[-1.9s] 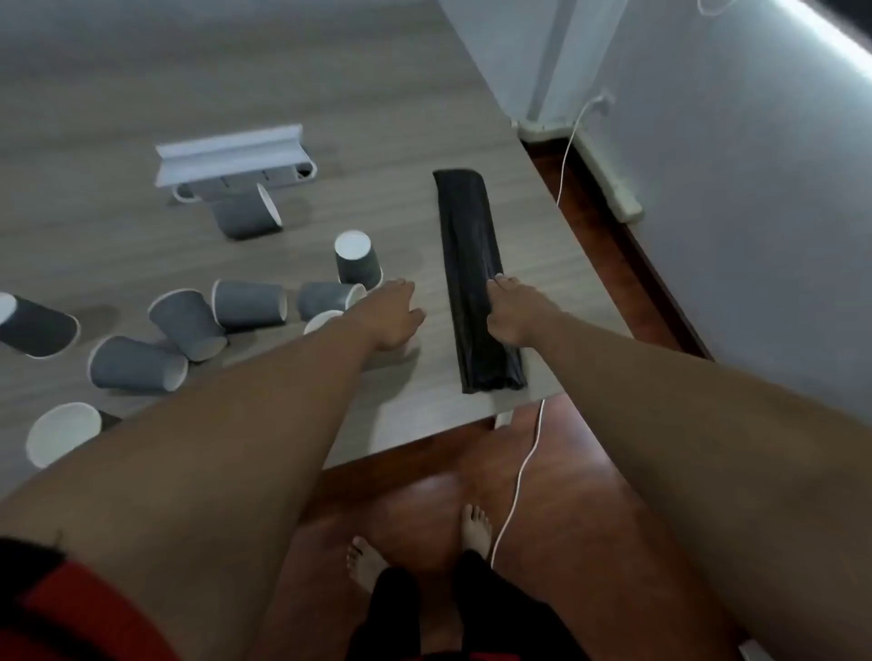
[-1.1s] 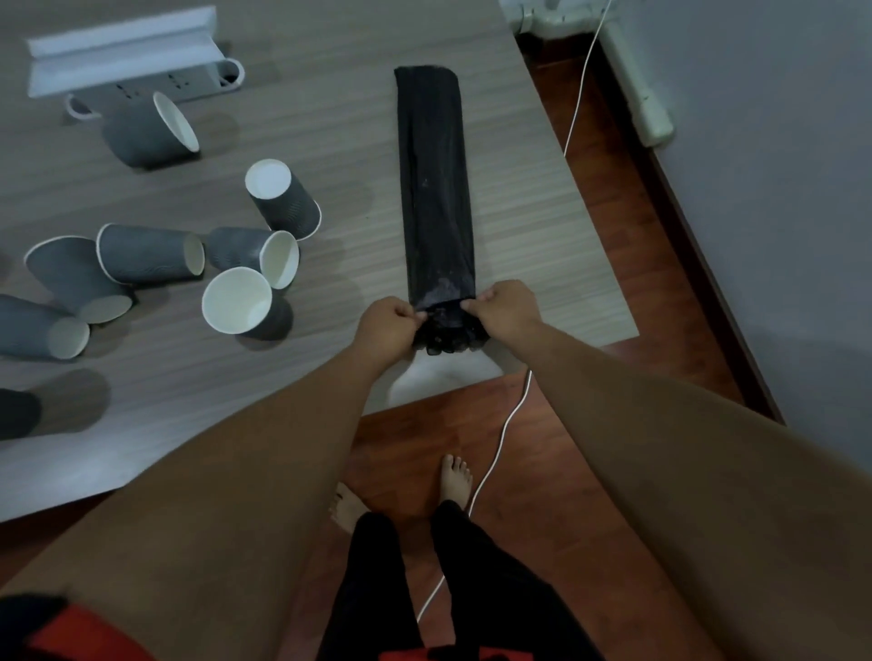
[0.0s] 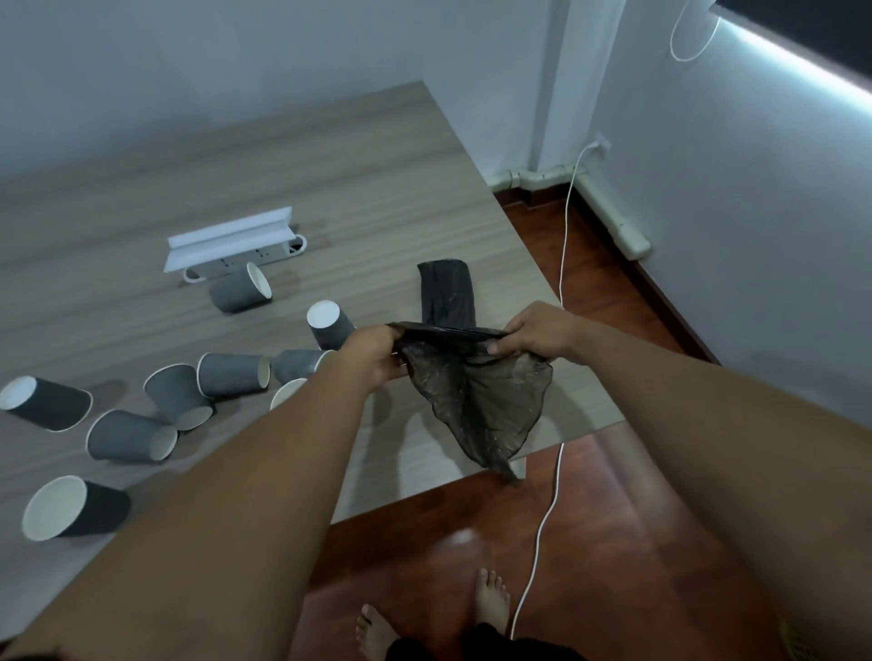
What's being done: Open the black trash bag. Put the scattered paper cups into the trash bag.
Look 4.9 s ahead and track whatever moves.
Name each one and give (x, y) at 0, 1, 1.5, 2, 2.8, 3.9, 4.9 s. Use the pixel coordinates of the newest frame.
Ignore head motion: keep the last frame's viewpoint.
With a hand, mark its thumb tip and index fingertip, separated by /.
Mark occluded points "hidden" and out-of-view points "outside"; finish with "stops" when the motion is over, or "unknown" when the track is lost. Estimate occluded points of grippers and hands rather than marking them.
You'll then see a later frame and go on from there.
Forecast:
black trash bag: (470, 371) (476, 378) (494, 360) (488, 357) (288, 462) (185, 495) (157, 498)
gray paper cup: (287, 395) (287, 395) (287, 395) (287, 395) (287, 395) (287, 395) (181, 492)
left hand: (405, 336)/(416, 330) (369, 290)/(402, 317) (401, 352)/(407, 365) (366, 278)/(388, 275) (147, 440)/(176, 457) (110, 449)/(135, 477) (114, 440)/(134, 472)
right hand: (490, 349)/(503, 353) (544, 378)/(551, 381) (589, 307)/(579, 310) (616, 306)/(578, 318) (384, 361)/(362, 383) (302, 441)/(270, 378) (191, 507)/(216, 454)

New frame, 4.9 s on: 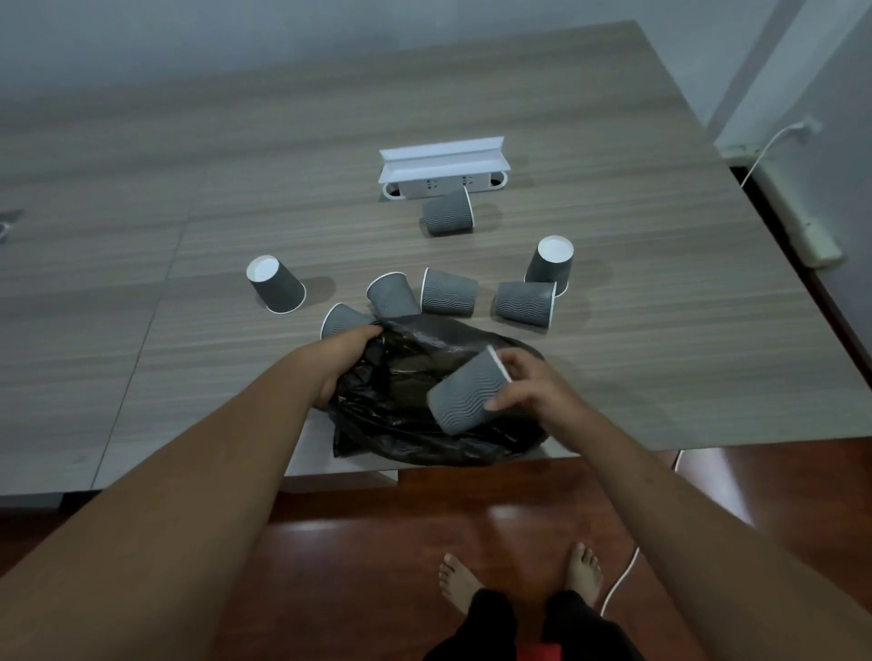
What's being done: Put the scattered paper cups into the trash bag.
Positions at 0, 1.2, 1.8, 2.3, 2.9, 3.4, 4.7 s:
black trash bag: (422, 393) (460, 366) (463, 373) (464, 371) (461, 374) (464, 366) (451, 374)
gray paper cup: (470, 391) (487, 367) (486, 368) (488, 371) (491, 375) stops
gray paper cup: (525, 303) (525, 303) (519, 282) (451, 352) (438, 369) (441, 363) hidden
gray paper cup: (550, 264) (550, 264) (550, 264) (550, 264) (550, 264) (541, 268) (406, 358)
left hand: (395, 329)/(405, 363) (401, 322)/(412, 338) (401, 327)/(412, 340) (400, 315)/(415, 331) (390, 308)/(407, 322) (386, 297)/(406, 310) (365, 307)/(384, 316)
right hand: (493, 406)/(485, 364) (536, 299)/(539, 279) (511, 303)/(538, 277) (436, 362)/(452, 343) (532, 300)/(531, 288) (534, 268)/(550, 237) (524, 316)/(515, 310)

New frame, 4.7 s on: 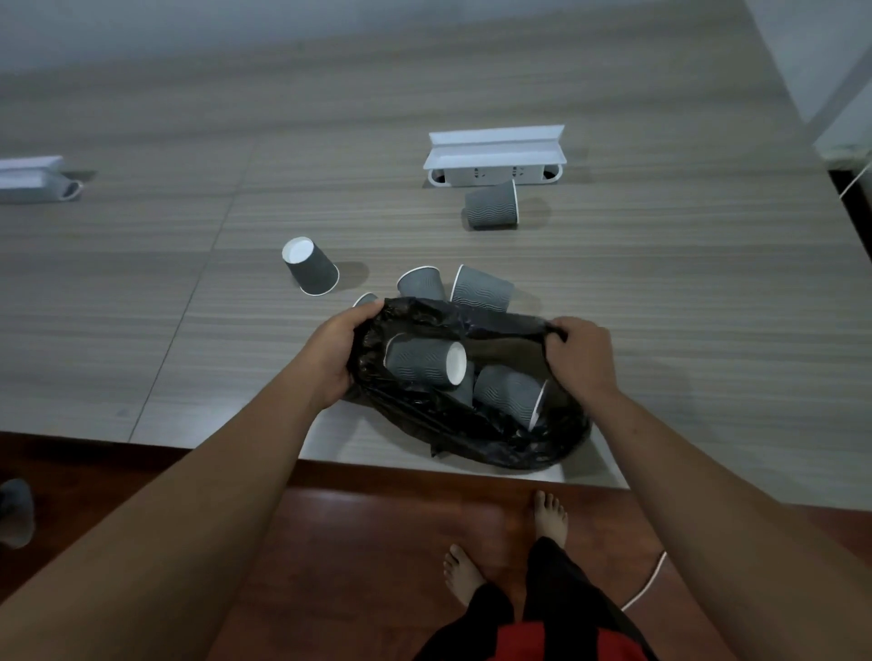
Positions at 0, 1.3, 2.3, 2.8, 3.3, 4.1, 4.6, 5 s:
black trash bag: (470, 384) (460, 381) (459, 363) (447, 380) (441, 376) (435, 369) (422, 383) (441, 366)
gray paper cup: (511, 394) (525, 382) (507, 372) (499, 366) (493, 359) (491, 358) (481, 370) (490, 353)
gray paper cup: (425, 361) (427, 357) (425, 354) (402, 371) (413, 355) (406, 357) stops
gray paper cup: (481, 289) (490, 303) (498, 357) (490, 398) (489, 390) (485, 391) (473, 402) (465, 383)
gray paper cup: (421, 284) (421, 284) (421, 284) (421, 284) (418, 278) (453, 236) (396, 410) (384, 403)
left hand: (387, 306)/(405, 318) (373, 301)/(385, 320) (343, 321)/(371, 331) (350, 347)/(368, 351) (361, 345)/(376, 353) (349, 334)/(364, 335) (339, 338)/(355, 342) (338, 327)/(356, 334)
right hand: (557, 330)/(548, 322) (489, 335)/(505, 297) (569, 276)/(561, 280) (504, 275)/(506, 294) (421, 267)/(453, 265) (449, 246)/(453, 237) (457, 328)/(463, 310) (556, 313)/(550, 314)

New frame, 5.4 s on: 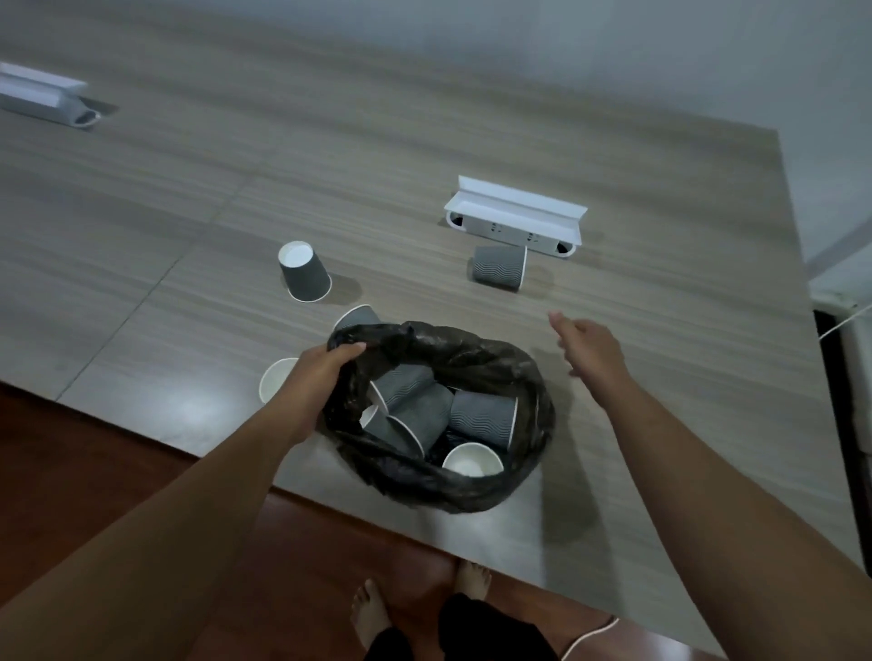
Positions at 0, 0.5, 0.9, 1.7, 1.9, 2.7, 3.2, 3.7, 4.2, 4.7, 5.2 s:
black trash bag: (439, 416) (446, 412) (441, 411) (416, 411) (411, 415) (368, 429) (353, 448) (357, 443) (352, 447) (352, 446) (384, 396)
gray paper cup: (484, 418) (490, 410) (487, 411) (480, 432) (473, 438) hidden hidden hidden hidden hidden hidden
gray paper cup: (401, 387) (409, 377) (407, 376) (381, 386) (381, 390) hidden hidden hidden hidden hidden hidden
gray paper cup: (473, 462) (475, 462) (472, 460) (460, 452) (455, 459) (413, 443) (408, 473) (409, 473) (403, 481) (399, 488) hidden
gray paper cup: (500, 266) (492, 257) (491, 277) (433, 388) (435, 393) (416, 383) (409, 394) (411, 395) (413, 396) (404, 400) (385, 342)
gray paper cup: (356, 320) (356, 320) (356, 320) (356, 320) (356, 320) (356, 320) (363, 326) (364, 415) (385, 437) (381, 454) (389, 397)
left hand: (365, 347)/(371, 354) (370, 349)/(378, 349) (361, 344)/(368, 351) (332, 343)/(350, 351) (322, 350)/(342, 358) (275, 414)/(285, 427) (259, 388)/(267, 403) (258, 366)/(279, 380) (256, 371)/(280, 378) (263, 363)/(284, 370) (268, 368)/(293, 368)
right hand: (548, 311)/(553, 333) (503, 286)/(512, 246) (480, 298)/(509, 283) (482, 372)/(507, 352) (500, 383)/(505, 390) (400, 295)/(427, 301) (355, 350)/(382, 334) (365, 435)/(376, 409) (455, 382)/(456, 414) (444, 424)/(438, 411) (496, 339)/(493, 338)

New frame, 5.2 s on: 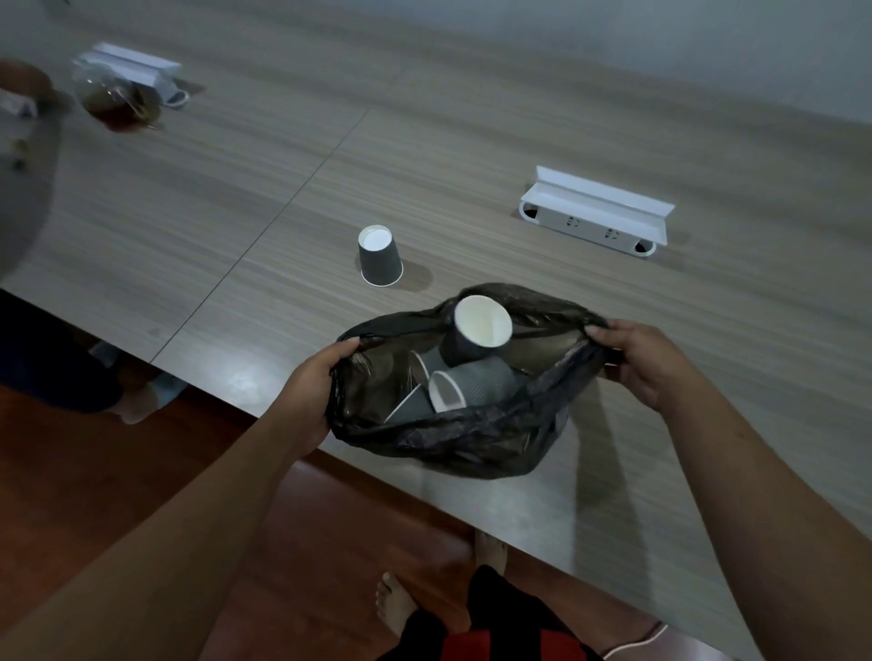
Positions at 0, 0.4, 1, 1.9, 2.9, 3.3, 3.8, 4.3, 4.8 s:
black trash bag: (466, 384) (463, 387) (447, 401) (425, 415) (427, 397) (414, 370) (396, 356) stops
gray paper cup: (477, 330) (481, 335) (462, 343) hidden (462, 330) (446, 314) hidden hidden hidden
gray paper cup: (470, 386) (496, 377) hidden hidden hidden hidden hidden hidden hidden
gray paper cup: (367, 352) (367, 352) (367, 352) (359, 342) (422, 393) (412, 380) (402, 346) (407, 305) (408, 308)
left hand: (359, 347)/(380, 349) (345, 371)/(367, 363) (345, 382)/(357, 400) (323, 394)/(336, 402) (316, 336)/(340, 346) (292, 324)/(324, 329) (290, 293)/(315, 297) (304, 297)/(326, 302) (296, 285)/(314, 296)
right hand: (581, 336)/(579, 335) (599, 334)/(589, 330) (486, 281)/(493, 291) (380, 336)/(389, 331) (506, 322)/(517, 322) (517, 290)/(525, 312) (465, 277)/(470, 306) (370, 253)/(386, 210) (399, 210)/(404, 228)

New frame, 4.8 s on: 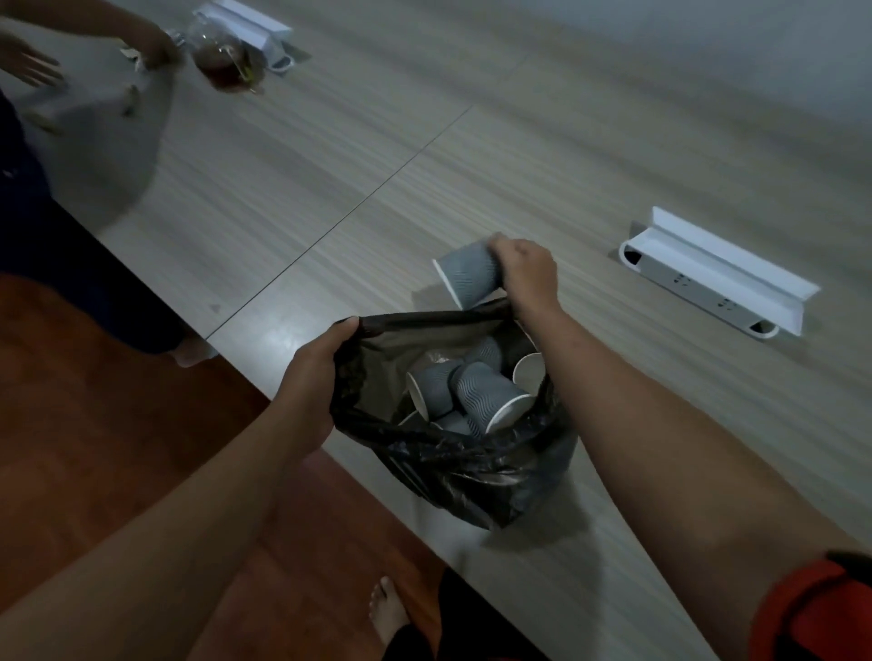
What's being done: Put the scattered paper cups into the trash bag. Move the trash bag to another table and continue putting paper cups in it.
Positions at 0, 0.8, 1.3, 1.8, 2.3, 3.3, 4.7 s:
black trash bag: (456, 414) (464, 414) (570, 396) outside hidden hidden hidden
gray paper cup: (469, 274) (416, 393) (503, 361) outside outside hidden hidden
left hand: (364, 318)/(381, 331) (386, 314)/(406, 325) (497, 282)/(515, 295) outside unknown
right hand: (492, 244)/(492, 263) (566, 352)/(575, 357) (745, 342)/(732, 336) outside unknown

